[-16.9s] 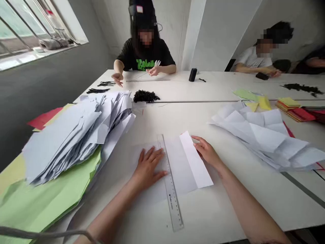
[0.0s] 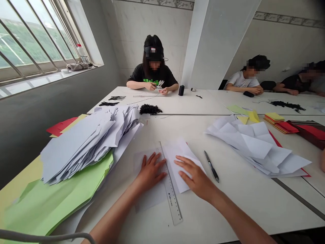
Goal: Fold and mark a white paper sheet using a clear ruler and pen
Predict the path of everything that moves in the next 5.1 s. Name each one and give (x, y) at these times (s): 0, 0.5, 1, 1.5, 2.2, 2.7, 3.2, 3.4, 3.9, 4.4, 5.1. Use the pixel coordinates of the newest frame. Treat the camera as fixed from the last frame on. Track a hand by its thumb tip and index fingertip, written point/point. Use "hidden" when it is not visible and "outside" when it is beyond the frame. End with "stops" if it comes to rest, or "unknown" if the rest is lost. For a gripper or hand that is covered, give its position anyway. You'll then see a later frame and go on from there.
creased white paper sheet: (169, 172) (173, 164) stops
clear plastic ruler: (168, 182) (159, 180) (162, 179) (161, 180) (162, 179) (162, 178) (162, 179) stops
left hand: (165, 174)/(166, 161) (155, 172)/(157, 159) (158, 172)/(158, 158) (158, 172)/(158, 159) unknown
right hand: (183, 174)/(176, 163) (182, 166)/(178, 158) (182, 164)/(179, 157) (181, 164)/(178, 157) (182, 164)/(179, 157) (182, 164)/(179, 157) (182, 164)/(178, 157) (182, 164)/(179, 157) (188, 158)/(186, 151) (199, 154)/(200, 144) (200, 151)/(199, 151)

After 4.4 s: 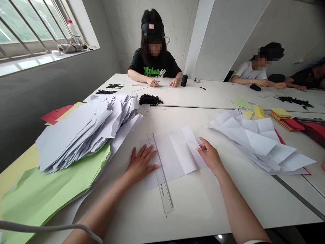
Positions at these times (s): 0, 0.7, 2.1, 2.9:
right hand: (199, 148)/(200, 138) (201, 145)/(199, 145) (197, 146)/(199, 150) (198, 144)/(198, 148)

